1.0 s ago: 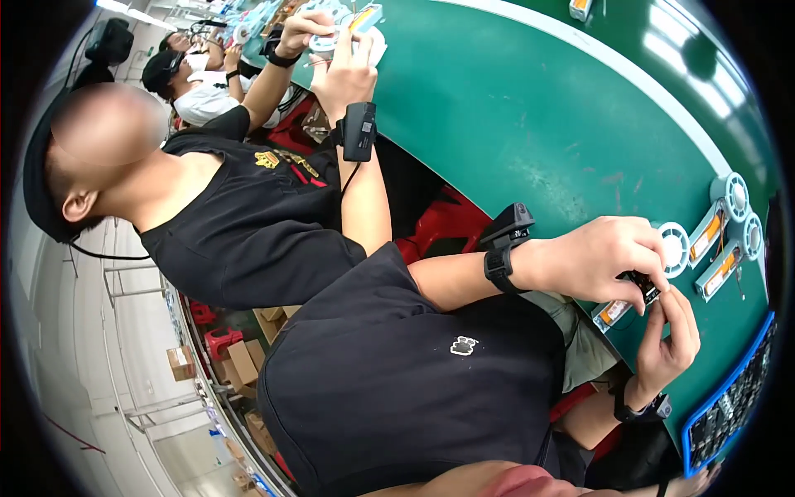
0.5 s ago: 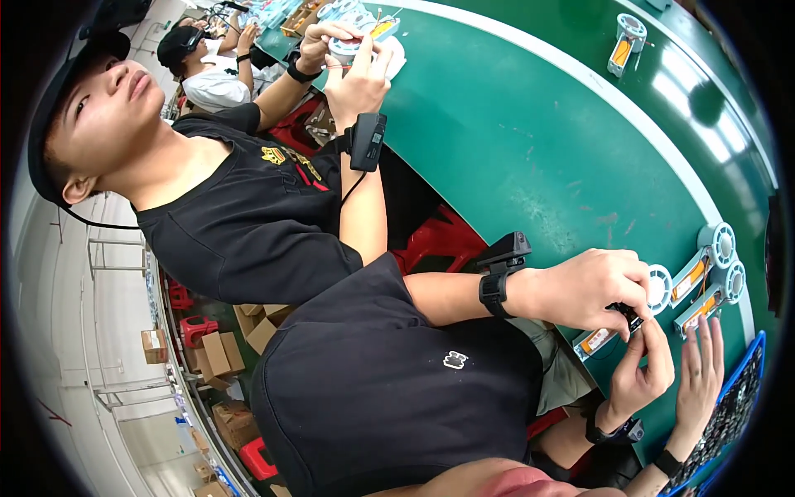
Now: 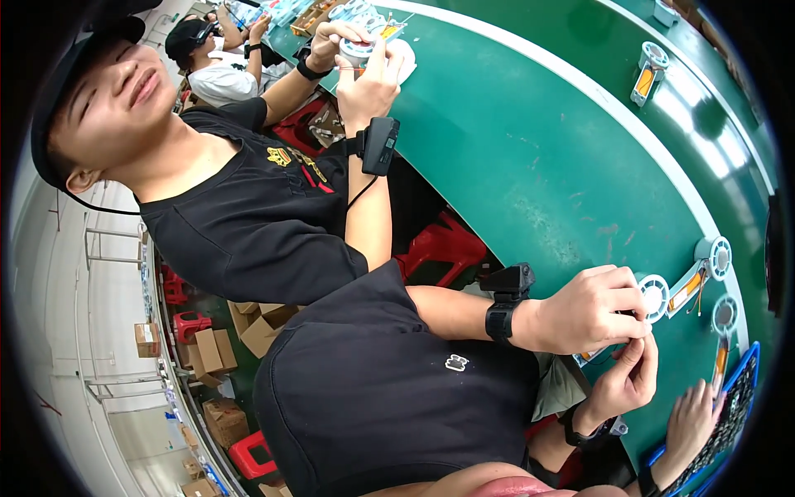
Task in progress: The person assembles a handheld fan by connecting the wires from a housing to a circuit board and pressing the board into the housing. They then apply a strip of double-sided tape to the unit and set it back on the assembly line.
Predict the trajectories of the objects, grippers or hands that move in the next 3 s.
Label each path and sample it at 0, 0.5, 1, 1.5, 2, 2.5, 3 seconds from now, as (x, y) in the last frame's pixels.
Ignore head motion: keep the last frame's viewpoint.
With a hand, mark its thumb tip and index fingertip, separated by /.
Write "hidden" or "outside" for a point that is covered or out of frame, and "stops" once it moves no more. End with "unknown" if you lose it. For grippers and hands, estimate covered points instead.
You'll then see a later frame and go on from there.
small black circuit board: (631, 301) (635, 278) (621, 317) (614, 321) hidden hidden hidden
left hand: (627, 337)/(639, 329) (631, 291)/(646, 272) (610, 323)/(629, 312) (602, 326)/(630, 317) (610, 327)/(628, 317) (618, 317)/(635, 310) (618, 317)/(634, 317)
right hand: (636, 335)/(649, 322) (624, 339)/(635, 328) (636, 327)/(642, 317) (622, 332)/(633, 320) (623, 328)/(638, 310) (633, 322)/(636, 316) (631, 324)/(632, 317)

